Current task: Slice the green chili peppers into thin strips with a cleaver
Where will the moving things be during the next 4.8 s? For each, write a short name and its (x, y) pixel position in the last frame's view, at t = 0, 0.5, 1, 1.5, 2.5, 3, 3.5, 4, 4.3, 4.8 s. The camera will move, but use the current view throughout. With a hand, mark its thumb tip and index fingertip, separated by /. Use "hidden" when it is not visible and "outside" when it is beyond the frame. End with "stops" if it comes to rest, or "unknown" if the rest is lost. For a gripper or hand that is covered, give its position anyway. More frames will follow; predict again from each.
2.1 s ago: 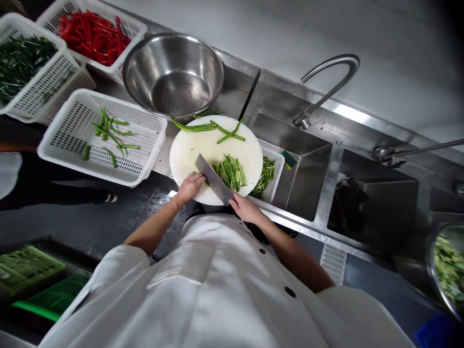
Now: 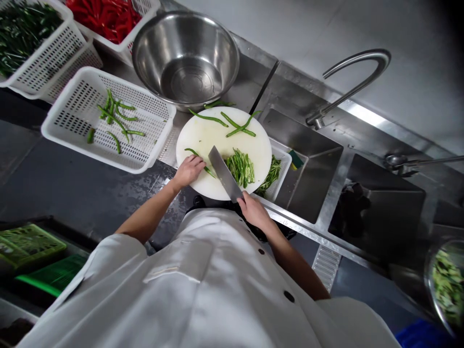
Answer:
steel cleaver: (226, 176) (221, 180) (217, 172) (211, 165) (224, 184) (220, 180) (211, 172) (215, 178) (233, 176) (229, 184)
long green chili pepper: (201, 162) (199, 162) (197, 159) (197, 159) (208, 173) (204, 171) (202, 170) hidden hidden hidden
long green chili pepper: (209, 118) (209, 118) (209, 118) (209, 118) (209, 118) (209, 118) (209, 118) (214, 119) (203, 135) (203, 170)
left hand: (202, 168)/(206, 167) (203, 169)/(207, 170) (202, 169)/(206, 170) (198, 164)/(204, 164) (203, 171)/(208, 172) (201, 171)/(206, 171) (200, 172)/(205, 173) (210, 121)/(214, 120) (198, 136)/(202, 137) (205, 173)/(209, 173)
right hand: (239, 199)/(239, 197) (233, 200)/(234, 199) (231, 195)/(234, 190) (224, 185)/(225, 184) (239, 207)/(241, 203) (238, 198)/(239, 194) (230, 190)/(231, 190) (229, 200)/(228, 202) (244, 199)/(242, 200) (245, 207)/(246, 203)

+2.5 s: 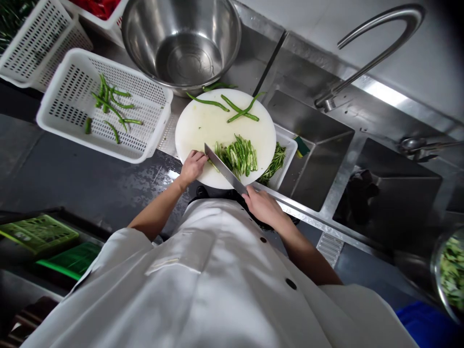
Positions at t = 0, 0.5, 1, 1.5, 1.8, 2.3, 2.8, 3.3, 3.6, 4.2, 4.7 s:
steel cleaver: (225, 171) (221, 168) (211, 159) (216, 166) (234, 163) (231, 171) (217, 160) (216, 160) (211, 153) (207, 157) (222, 167)
long green chili pepper: (209, 102) (209, 102) (209, 102) (214, 102) (202, 121) (204, 158) (204, 157) (199, 156) (201, 155) (202, 162) (206, 162)
left hand: (204, 159)/(209, 160) (201, 159)/(206, 159) (200, 160)/(206, 161) (209, 104)/(214, 104) (197, 122)/(201, 122) (205, 161)/(210, 161) (205, 160)/(209, 161) (204, 161)/(209, 162) (194, 153)/(199, 153) (195, 160)/(199, 161) (202, 161)/(206, 162)
right hand: (241, 195)/(243, 191) (240, 185)/(241, 182) (231, 178)/(232, 178) (231, 187)/(230, 190) (246, 186)/(244, 187) (247, 194)/(248, 190) (238, 183)/(239, 179) (231, 179)/(233, 177) (227, 174)/(228, 174) (225, 179)/(226, 177) (244, 190)/(245, 184)

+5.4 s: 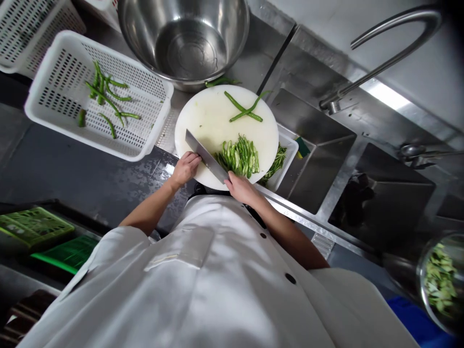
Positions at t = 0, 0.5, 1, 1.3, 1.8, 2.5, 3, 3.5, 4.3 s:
steel cleaver: (207, 159) (206, 164) (212, 165) (234, 164) (219, 155) (234, 172) (235, 169) (235, 167) (228, 174)
long green chili pepper: (220, 83) (220, 83) (220, 77) (183, 84) (186, 156) (201, 146) (208, 143) (208, 143) (207, 155)
small green chili stem end: hidden hidden hidden hidden hidden (211, 137) (219, 174) hidden hidden
left hand: (200, 162)/(204, 164) (195, 73)/(194, 74) (221, 68)/(212, 76) (151, 84)/(153, 94) (165, 167)/(168, 170) (192, 127)/(192, 130) (215, 175)/(219, 174) (241, 212)/(238, 215) (206, 157)/(209, 157)
right hand: (228, 182)/(229, 179) (223, 187)/(226, 182) (225, 189)/(225, 188) (245, 187)/(243, 188) (235, 182)/(237, 178) (249, 197)/(246, 195) (249, 193)/(247, 192) (251, 194)/(249, 191) (243, 202)/(244, 196)

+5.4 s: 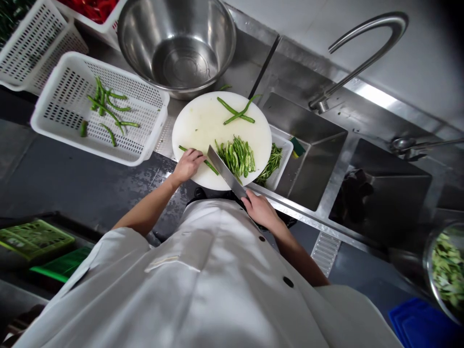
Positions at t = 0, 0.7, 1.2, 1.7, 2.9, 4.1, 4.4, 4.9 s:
steel cleaver: (227, 174) (225, 176) (221, 172) (210, 162) (217, 165) (225, 172) (226, 171) (216, 160)
long green chili pepper: (201, 159) (200, 159) (195, 160) (186, 157) (202, 166) (210, 164) (209, 166) (207, 167)
right hand: (243, 198)/(243, 195) (244, 203)/(244, 200) (234, 197)/(236, 193) (227, 189)/(230, 183) (238, 181)/(240, 180) (245, 195)/(247, 190) (249, 193)/(251, 189) (234, 182)/(236, 180)

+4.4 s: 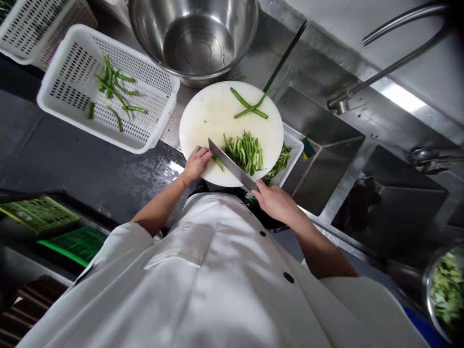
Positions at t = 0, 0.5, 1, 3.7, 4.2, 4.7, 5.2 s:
steel cleaver: (232, 166) (223, 155) (221, 165) (222, 154) (284, 146) (250, 156) (272, 158)
slender green chili pepper: hidden hidden hidden hidden (204, 129) (216, 121) (208, 116)
curved green chili pepper: hidden hidden hidden (324, 15) (203, 142) (213, 114) (213, 114)
left hand: (209, 155)/(213, 158) (208, 156)/(212, 157) (205, 159)/(210, 161) (300, 31)/(312, 14) (211, 128)/(207, 123) (208, 134)/(202, 128) (210, 124)/(215, 115)
right hand: (253, 191)/(256, 188) (239, 179)/(241, 177) (237, 186)/(239, 183) (230, 183)/(230, 186) (285, 170)/(280, 172) (258, 181)/(253, 181) (275, 187)/(272, 184)

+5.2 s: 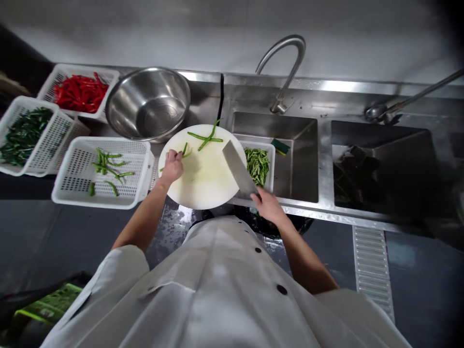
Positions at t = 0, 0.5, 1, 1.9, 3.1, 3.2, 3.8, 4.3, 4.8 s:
steel cleaver: (240, 170) (231, 191) (211, 188) (199, 182) (225, 181) (221, 187) (205, 185) (202, 184) (202, 180)
slender green chili pepper: (176, 160) (201, 186) (199, 185) (197, 187) (216, 175) stops
curved green chili pepper: (183, 151) (183, 151) (183, 151) (183, 151) (193, 180) (194, 181) (191, 180) (188, 178) (191, 180)
left hand: (183, 164)/(185, 157) (201, 186)/(204, 185) (200, 185)/(205, 186) (190, 181)/(196, 182) (189, 180)/(196, 179) (192, 182)/(198, 179) (194, 183)/(200, 183) (192, 185)/(198, 185) (184, 178)/(190, 178)
right hand: (253, 194)/(252, 192) (247, 215)/(249, 213) (231, 210)/(234, 207) (218, 203)/(221, 201) (241, 203)/(243, 199) (238, 207)/(241, 204) (227, 205)/(230, 203) (217, 202)/(220, 201) (219, 200)/(222, 199)

